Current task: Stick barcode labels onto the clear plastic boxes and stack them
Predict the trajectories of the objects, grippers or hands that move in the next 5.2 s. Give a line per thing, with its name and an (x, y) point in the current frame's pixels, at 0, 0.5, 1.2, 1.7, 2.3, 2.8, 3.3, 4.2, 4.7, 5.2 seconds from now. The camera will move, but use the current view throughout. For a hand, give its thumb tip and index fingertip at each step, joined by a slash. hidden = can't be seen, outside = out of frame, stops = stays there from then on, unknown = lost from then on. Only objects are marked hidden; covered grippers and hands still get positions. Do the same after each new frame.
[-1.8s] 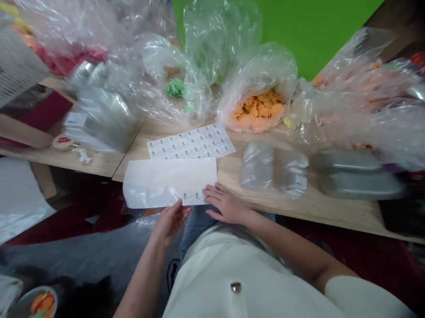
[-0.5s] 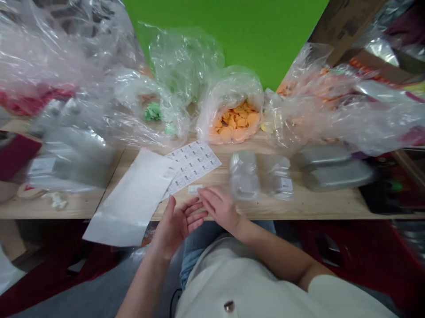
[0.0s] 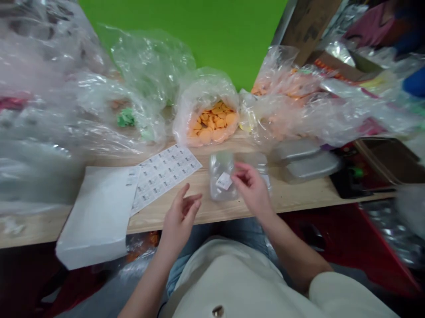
white label backing sheet: (100, 215) (100, 215) (100, 215) (100, 215) (111, 215) (125, 234) (106, 243) (130, 205) stops
small barcode label: (224, 181) (228, 182) (226, 182) (238, 187) (265, 182) stops
small barcode label: hidden hidden hidden hidden (150, 204) (156, 227) (159, 221) (186, 196) (228, 177) (225, 182)
clear plastic box: (223, 176) (223, 176) (224, 175) (233, 177) (260, 174) stops
left hand: (201, 203)/(195, 185) (220, 186)/(222, 174) (222, 184)/(219, 173) (227, 187)/(230, 181) (139, 223)/(141, 214) (158, 241)/(159, 238) (155, 231)/(159, 227) (160, 196)/(179, 187) (222, 189)/(221, 172) (223, 185)/(219, 171)
right hand: (231, 179)/(231, 168) (233, 174)/(230, 160) (233, 184)/(233, 164) (237, 201)/(237, 173) (202, 214)/(187, 204) (161, 239)/(154, 233) (163, 223)/(159, 224) (196, 211)/(193, 190) (237, 173)/(239, 160) (233, 178)/(235, 165)

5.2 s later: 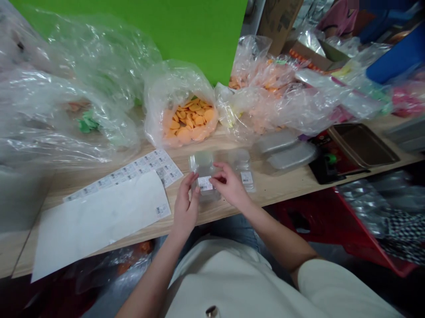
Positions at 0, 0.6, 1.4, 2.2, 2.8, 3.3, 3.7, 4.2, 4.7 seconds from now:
white label backing sheet: (101, 223) (101, 223) (101, 223) (104, 260) (55, 225) (101, 196) stops
small barcode label: (205, 184) (203, 185) (245, 177) stops
small barcode label: (160, 209) (160, 209) hidden (153, 243) (161, 194) (181, 203) (207, 180) (205, 184) (203, 184)
clear plastic box: (204, 176) (204, 176) (242, 169) stops
left hand: (199, 189)/(195, 174) (193, 187)/(189, 174) (182, 203)/(181, 196) (148, 249)/(150, 247) (138, 217)/(146, 215) (176, 207)/(191, 205) (196, 190)/(196, 178) (198, 188)/(199, 177) (200, 187)/(198, 177)
right hand: (211, 180)/(212, 165) (206, 200)/(200, 179) (249, 187)/(246, 169) (153, 247)/(147, 240) (170, 197)/(164, 198) (194, 209)/(190, 185) (213, 175)/(211, 162) (210, 180)/(208, 167) (206, 197)/(201, 179)

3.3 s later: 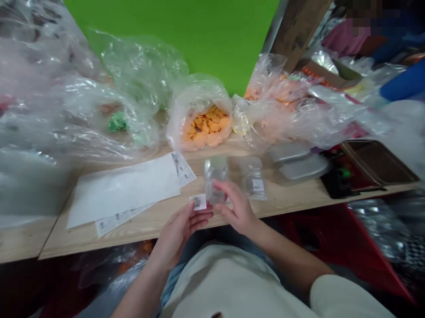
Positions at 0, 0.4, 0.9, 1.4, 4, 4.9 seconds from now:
full sheet of barcode labels: (149, 200) (149, 200) (149, 200) (149, 200) (156, 198) (157, 192)
small barcode label: (199, 202) (222, 183) (220, 187) (217, 186) (260, 186) (260, 186)
left hand: (196, 205)/(208, 205) (213, 191)/(214, 180) (215, 189)/(216, 180) (217, 188)/(215, 179) unknown
right hand: (212, 208)/(210, 186) (229, 178)/(228, 166) (225, 183)/(223, 171) (221, 199)/(217, 181) (150, 243)/(143, 227) (195, 204)/(195, 190)

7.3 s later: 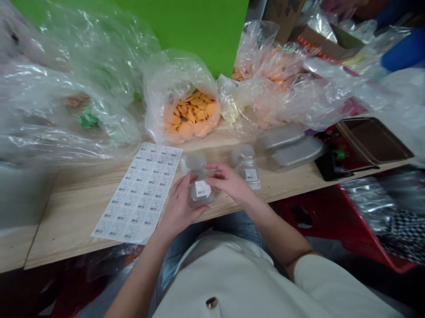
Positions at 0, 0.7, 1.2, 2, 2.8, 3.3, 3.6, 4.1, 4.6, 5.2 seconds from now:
small barcode label: (203, 188) (212, 173) (198, 188) (198, 189) (254, 170) (251, 175) stops
small barcode label: hidden hidden hidden hidden hidden hidden hidden (146, 236) (153, 232) (190, 197)
clear plastic box: (198, 178) (198, 178) (198, 179) (196, 178) (249, 164) (246, 166) stops
left hand: (208, 208)/(192, 173) (199, 203)/(199, 185) (188, 199)/(188, 183) (189, 195)/(186, 184) (183, 202)/(178, 192) unknown
right hand: (207, 180)/(205, 168) (217, 168)/(217, 158) (201, 181)/(199, 169) (203, 197)/(199, 176) (247, 186)/(252, 157) (175, 241)/(162, 234) (155, 231)/(146, 227) (153, 230)/(150, 232) (167, 241)/(155, 233) (197, 195)/(194, 173)

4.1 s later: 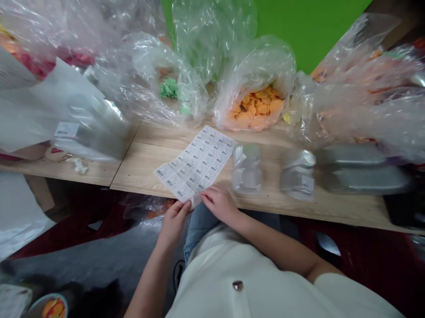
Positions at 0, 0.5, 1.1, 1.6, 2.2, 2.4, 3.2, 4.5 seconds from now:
small barcode label: (197, 198) (216, 196) (244, 180) (251, 176) (250, 177) (250, 177) (282, 183) (307, 181)
clear plastic box: (247, 169) (247, 169) (247, 169) (247, 169) (247, 169) (247, 169) (275, 171) (298, 172)
left hand: (193, 203)/(194, 200) (214, 197)/(220, 203) (250, 187)/(248, 191) (248, 183)/(251, 170) (251, 179)/(249, 168) (251, 178)/(247, 164) (264, 183)/(259, 177) (192, 204)/(191, 205)
right hand: (203, 196)/(200, 197) (229, 207)/(223, 196) (260, 179)/(260, 158) (260, 172)/(262, 162) (257, 174)/(259, 163) (262, 174)/(263, 161) (286, 195)/(296, 162) (191, 189)/(189, 191)

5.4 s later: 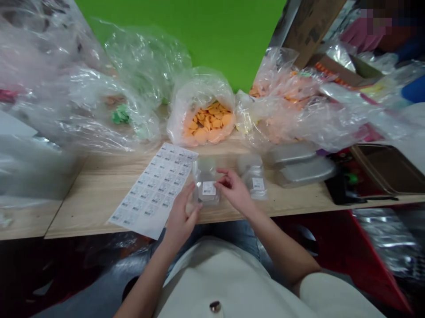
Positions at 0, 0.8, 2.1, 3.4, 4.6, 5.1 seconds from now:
small barcode label: (209, 188) (207, 190) (255, 185) (259, 185) stops
small barcode label: hidden hidden hidden (124, 230) (207, 188) (205, 189)
clear plastic box: (207, 180) (207, 180) (250, 176) stops
left hand: (200, 206)/(195, 187) (203, 194)/(199, 185) (154, 222)/(135, 227) (144, 240)/(142, 243) (198, 198)/(197, 185) (198, 194)/(198, 184)
right hand: (217, 184)/(218, 172) (213, 186)/(211, 174) (261, 194)/(259, 176) (134, 235)/(134, 236) (212, 183)/(212, 170) (209, 186)/(208, 171)

